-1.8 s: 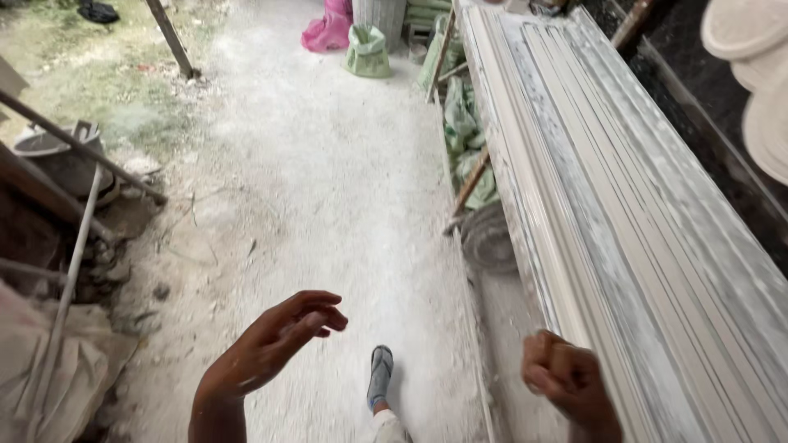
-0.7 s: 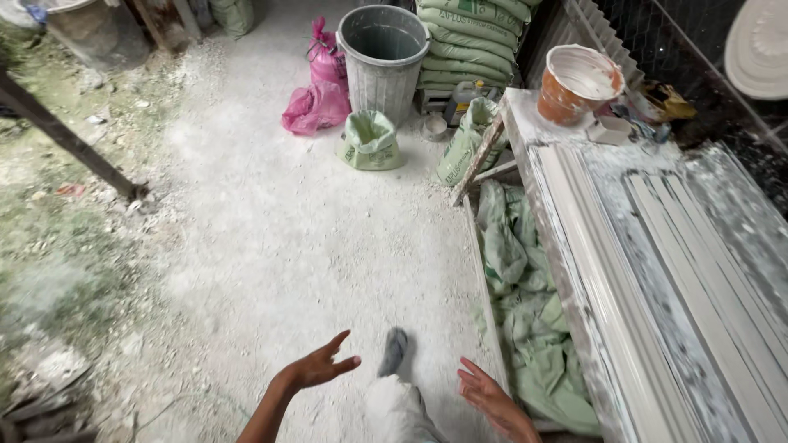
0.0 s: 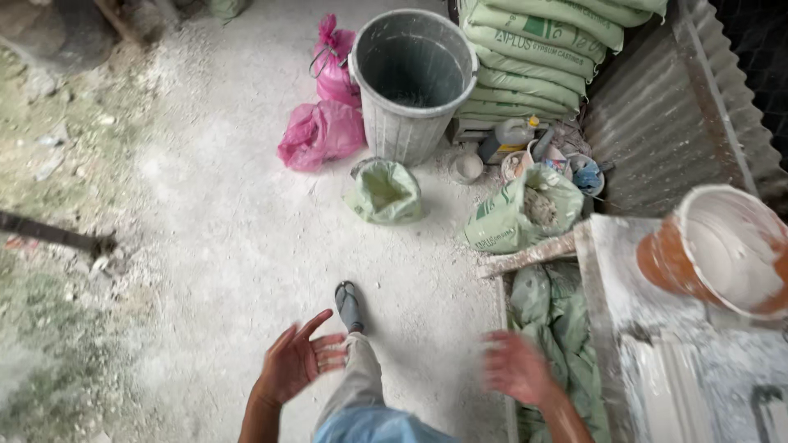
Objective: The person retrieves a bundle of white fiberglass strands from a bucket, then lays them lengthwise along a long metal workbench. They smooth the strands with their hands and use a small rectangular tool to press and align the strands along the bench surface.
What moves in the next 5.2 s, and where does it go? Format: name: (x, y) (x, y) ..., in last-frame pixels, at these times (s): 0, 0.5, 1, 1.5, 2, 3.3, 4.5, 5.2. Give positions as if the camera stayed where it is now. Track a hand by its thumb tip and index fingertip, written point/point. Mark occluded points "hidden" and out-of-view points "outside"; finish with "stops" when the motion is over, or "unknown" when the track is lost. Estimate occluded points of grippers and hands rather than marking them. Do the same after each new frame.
bundle of white fiberglass strands: hidden (406, 116) (406, 116) (406, 116) (409, 115) (411, 115) (431, 15) outside
left hand: (340, 357)/(319, 351) (339, 198)/(332, 185) (406, 127)/(400, 117) (400, 135)/(386, 122) (405, 134)/(406, 132) (407, 137)/(408, 133) (431, 67)/(437, 55) (450, 5)/outside
right hand: (505, 340)/(481, 338) (432, 256)/(430, 257) (434, 145)/(431, 142) (440, 152)/(445, 148) (436, 178)/(439, 180) (437, 186)/(438, 191) (426, 65)/(433, 44) (452, 1)/outside

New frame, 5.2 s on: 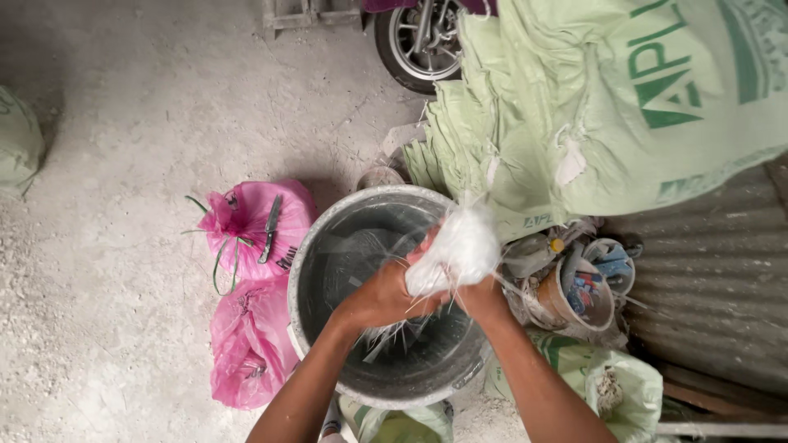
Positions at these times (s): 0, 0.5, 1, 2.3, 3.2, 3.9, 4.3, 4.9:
bundle of white fiberglass strands: (448, 261) (641, 174) (557, 381) outside outside outside outside outside
left hand: (449, 305)/(451, 265) (405, 284)/(405, 278) (478, 388)/(483, 300) outside outside outside outside outside
right hand: (437, 260)/(445, 223) (662, 135)/(733, 66) (563, 364)/(600, 336) outside outside outside outside outside

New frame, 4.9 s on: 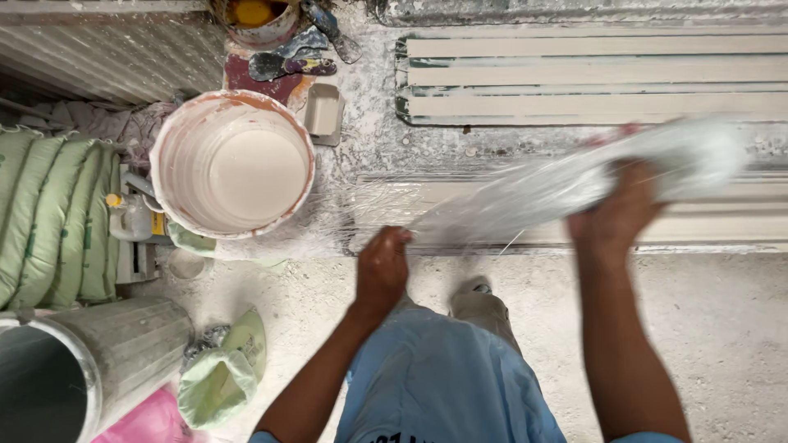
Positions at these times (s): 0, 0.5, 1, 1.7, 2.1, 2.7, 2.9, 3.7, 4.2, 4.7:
bundle of white fiberglass strands: (603, 176) (595, 182) (610, 188) (630, 187) (714, 180) (708, 214) (777, 180) outside outside (756, 190)
left hand: (406, 233)/(411, 234) (488, 231)/(487, 222) (519, 226)/(509, 206) (524, 239)/(528, 233) (503, 233)/(493, 214) (559, 243)/(545, 220) (567, 238)/(573, 238) (544, 233)/(530, 222) (689, 216)/(672, 224) (715, 228)/(689, 215)
right hand: (646, 157)/(656, 133) (621, 160)/(631, 138) (637, 159)/(651, 136) (665, 157)/(679, 135) (757, 151)/(746, 135) (755, 180)/(768, 164) outside outside outside outside

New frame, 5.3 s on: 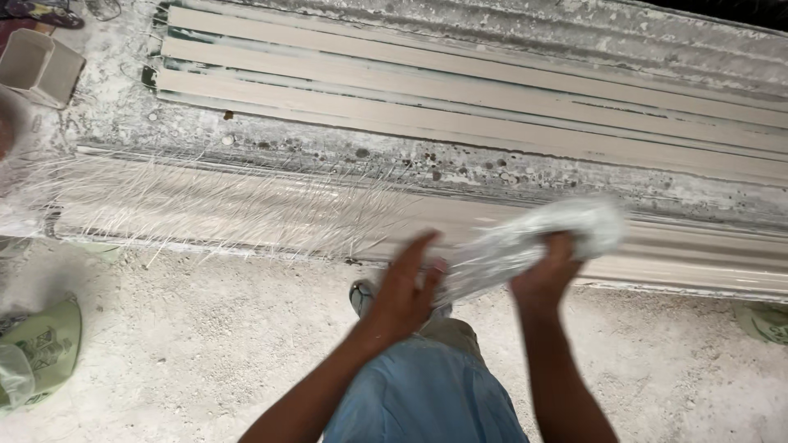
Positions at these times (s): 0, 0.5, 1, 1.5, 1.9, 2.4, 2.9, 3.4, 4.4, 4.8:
bundle of white fiberglass strands: (537, 240) (628, 220) (742, 163) (685, 189) (627, 222) (718, 217) outside outside (700, 239) outside
left hand: (428, 263)/(421, 252) (416, 245)/(391, 221) (434, 242)/(431, 233) (526, 257)/(526, 256) (581, 273)/(568, 259) (541, 258)/(525, 240) (531, 252)/(513, 237) (553, 252)/(545, 244) (686, 283)/(676, 284) (572, 256)/(550, 263)
right hand: (607, 222)/(598, 211) (656, 209)/(644, 200) (777, 158)/(756, 146) (725, 176)/(706, 168) (657, 212)/(660, 198) (748, 208)/(734, 201) outside outside (745, 220)/(725, 213) outside

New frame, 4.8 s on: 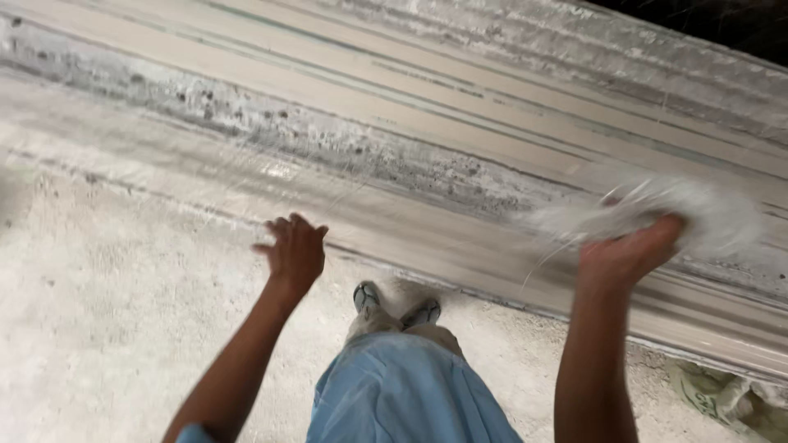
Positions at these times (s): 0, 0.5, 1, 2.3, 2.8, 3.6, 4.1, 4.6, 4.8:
bundle of white fiberglass strands: (653, 212) (673, 221) (584, 258) (572, 261) outside (717, 303) outside outside outside
left hand: (332, 223)/(316, 228) (366, 231)/(370, 228) (428, 274)/(427, 277) (446, 259)/(440, 239) (433, 249)/(425, 243) (517, 291)/(498, 273) (495, 280)/(468, 256) (525, 286)/(513, 290) (572, 295)/(548, 281)
right hand: (643, 219)/(623, 208) (694, 233)/(672, 213) (635, 245)/(610, 232) (614, 244)/(596, 225) outside (779, 310)/(749, 268) outside outside outside

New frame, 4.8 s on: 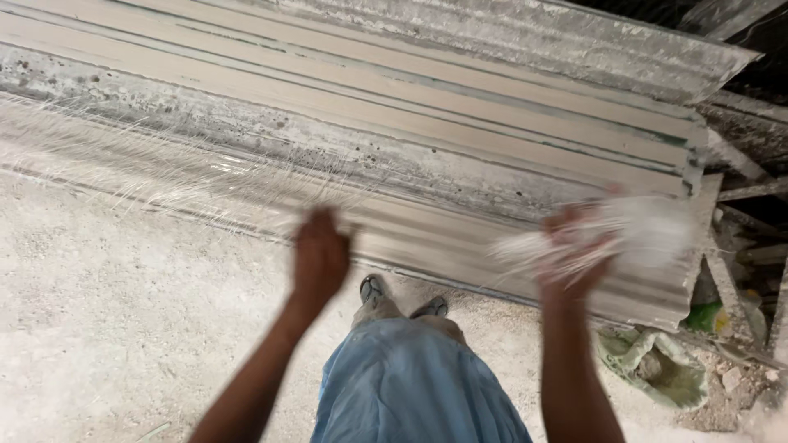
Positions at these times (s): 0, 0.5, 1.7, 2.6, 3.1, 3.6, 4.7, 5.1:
bundle of white fiberglass strands: (609, 236) (721, 246) (773, 253) (640, 261) outside (748, 279) outside outside
left hand: (352, 233)/(333, 221) (346, 247)/(326, 238) (404, 250)/(401, 256) (418, 248)/(395, 222) (412, 242)/(408, 234) (472, 277)/(469, 282) (497, 257)/(485, 266) (472, 252)/(447, 242)
right hand: (642, 223)/(610, 210) (749, 258)/(721, 234) outside (675, 250)/(647, 213) outside outside/(771, 250) outside outside

